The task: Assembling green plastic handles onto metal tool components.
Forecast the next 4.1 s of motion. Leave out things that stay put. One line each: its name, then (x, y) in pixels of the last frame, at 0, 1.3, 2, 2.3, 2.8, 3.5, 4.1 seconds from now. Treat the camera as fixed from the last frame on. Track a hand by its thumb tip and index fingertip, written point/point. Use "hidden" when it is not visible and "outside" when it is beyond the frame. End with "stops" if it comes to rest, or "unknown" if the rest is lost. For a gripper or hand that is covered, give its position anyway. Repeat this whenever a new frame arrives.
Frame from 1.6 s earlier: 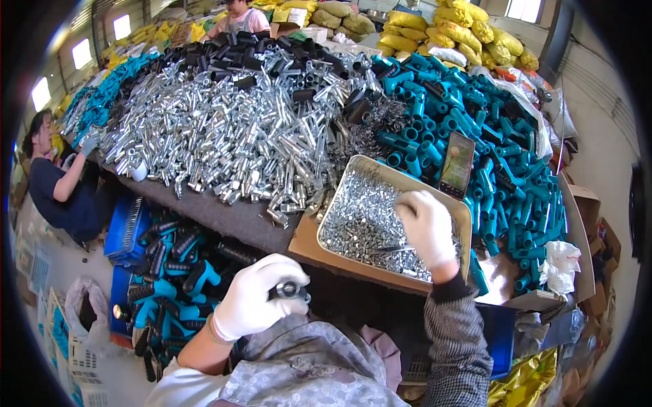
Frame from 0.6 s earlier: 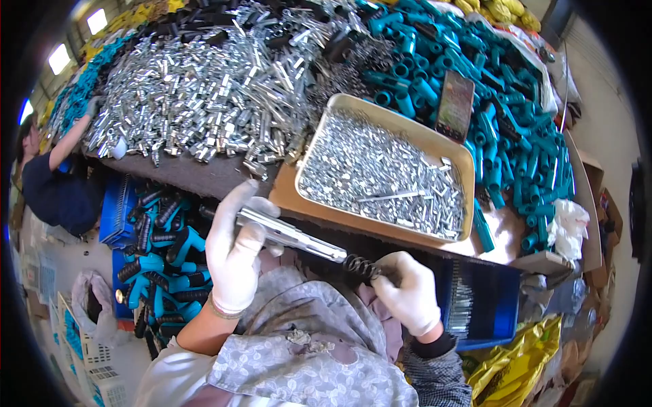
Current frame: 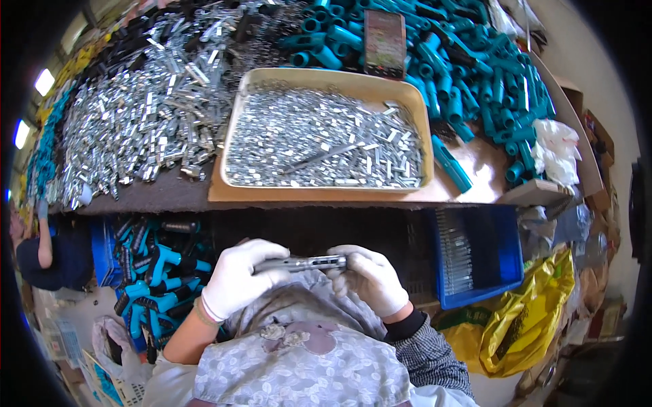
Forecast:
slotted metal tool barrel: (301, 264) (296, 265) (259, 248) (263, 256) (274, 284) (272, 279) (276, 269)
short dark coil spring: (342, 263) (319, 246) (279, 211) (286, 221) (313, 267) (309, 260) hidden
thin steel rod: hidden hidden (308, 269) (304, 270) (353, 258) (316, 257) hidden
left hand: (288, 276)/(284, 248) (293, 271)/(299, 256) (268, 268)/(260, 237) (270, 274)/(259, 244) (283, 296)/(278, 271) (280, 293)/(274, 268) (281, 281)/(275, 259)
right hand: (350, 255)/(327, 252) (453, 255)/(455, 251) (311, 276)/(305, 261) (310, 275)/(308, 269) (361, 262)/(361, 255) (335, 270)/(327, 248) (321, 281)/(310, 257)

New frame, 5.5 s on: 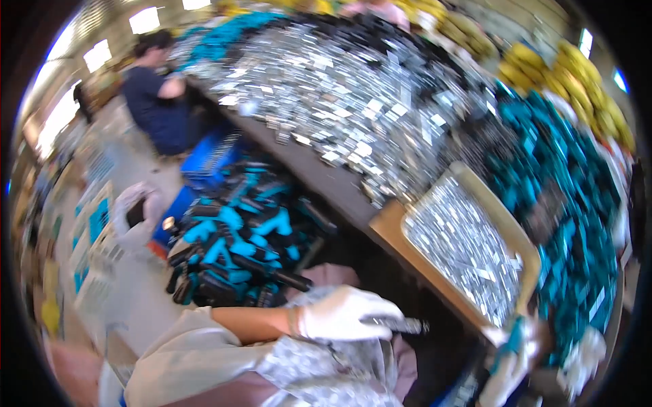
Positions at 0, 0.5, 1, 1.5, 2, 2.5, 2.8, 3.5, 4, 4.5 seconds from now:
slotted metal tool barrel: (395, 325) (376, 338) hidden hidden hidden hidden hidden hidden hidden hidden
teal slotted plastic sleeve: (509, 344) (423, 357) (392, 353) (413, 339) (411, 331) (400, 333) (393, 332) (398, 333) (411, 332) (413, 322)
left hand: (388, 335)/(399, 318) (372, 350)/(391, 334) (370, 368)/(397, 346) (388, 354)/(406, 333) (387, 348)/(406, 325) (382, 346)/(398, 327) (379, 346)/(389, 327) (376, 345)/(397, 329) (383, 340)/(406, 323) (388, 333)/(405, 312)
right hand: (506, 348)/(514, 335) (410, 370)/(419, 348) (388, 359)/(392, 339) (485, 316)/(484, 314) (499, 305)/(500, 304) (412, 337)/(414, 334) (396, 340)/(400, 335) (397, 337)/(410, 330) (547, 232)/(552, 216) (455, 241)/(459, 240)

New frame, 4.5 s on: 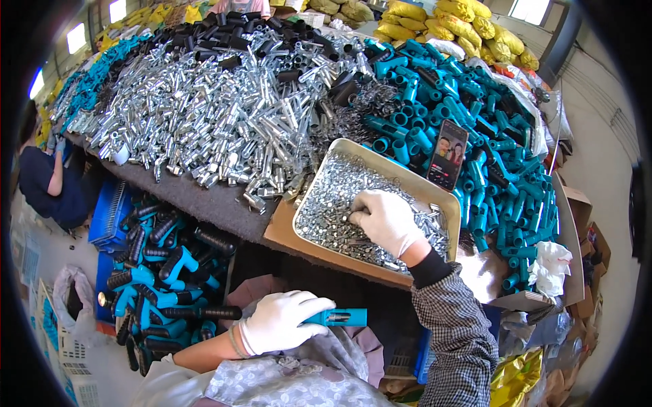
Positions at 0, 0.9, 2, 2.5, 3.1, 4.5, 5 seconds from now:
slotted metal tool barrel: hidden hidden hidden hidden (289, 320) (296, 318) (303, 316)
teal slotted plastic sleeve: (336, 317) (319, 314) (335, 299) (324, 292) (318, 276) (318, 271) (327, 268)
left hand: (324, 330)/(329, 305) (315, 324)/(332, 279) (321, 318)/(326, 288) (315, 312)/(315, 285) (305, 293)/(314, 272) (307, 281)/(316, 265) (314, 288)/(322, 266)
right hand: (352, 216)/(357, 212) (323, 301)/(331, 296) (453, 153)/(460, 142) (357, 207)/(361, 206) (383, 229)/(386, 229) (379, 211)/(380, 207) (348, 272)/(349, 266)

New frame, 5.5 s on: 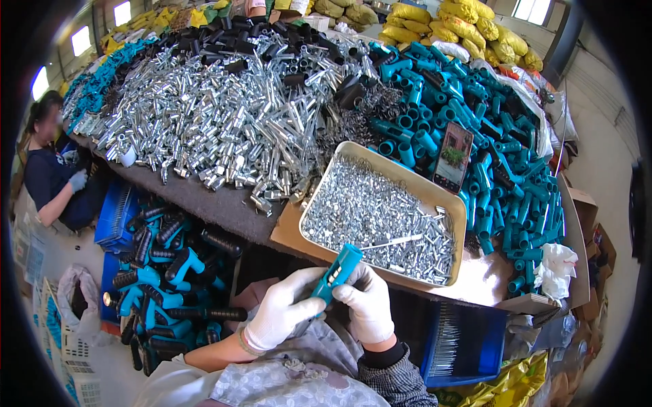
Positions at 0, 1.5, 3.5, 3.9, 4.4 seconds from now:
teal slotted plastic sleeve: (336, 276) (335, 326) (353, 324) (348, 325) (352, 304)
black ribbed grip sleeve: hidden (377, 303) (357, 323) (372, 324) (358, 302)
left hand: (321, 304)/(326, 274) (319, 337)/(330, 321) (363, 346)/(359, 316) (361, 343)/(366, 304) (366, 325)/(361, 284)
right hand: (335, 287)/(340, 280) (389, 308)/(394, 298) (469, 276)/(474, 264) (392, 323)/(389, 308) (499, 184)/(508, 174)

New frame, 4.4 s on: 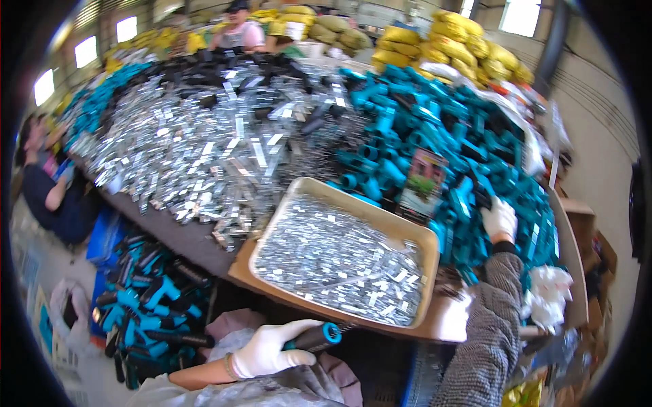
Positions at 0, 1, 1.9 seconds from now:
teal slotted plastic sleeve: (308, 341) (260, 361) (224, 370)
black ribbed grip sleeve: (314, 339) (281, 357) (256, 377)
long dark coil spring: (346, 328) (307, 350) hidden
teal pistol-grip handle: hidden (367, 324) (327, 366)
left hand: (319, 362)/(319, 321) (281, 378)/(282, 341) (245, 386)/(266, 372)
right hand: (486, 209)/(495, 197) (395, 327)/(363, 306) (299, 391)/(273, 383)

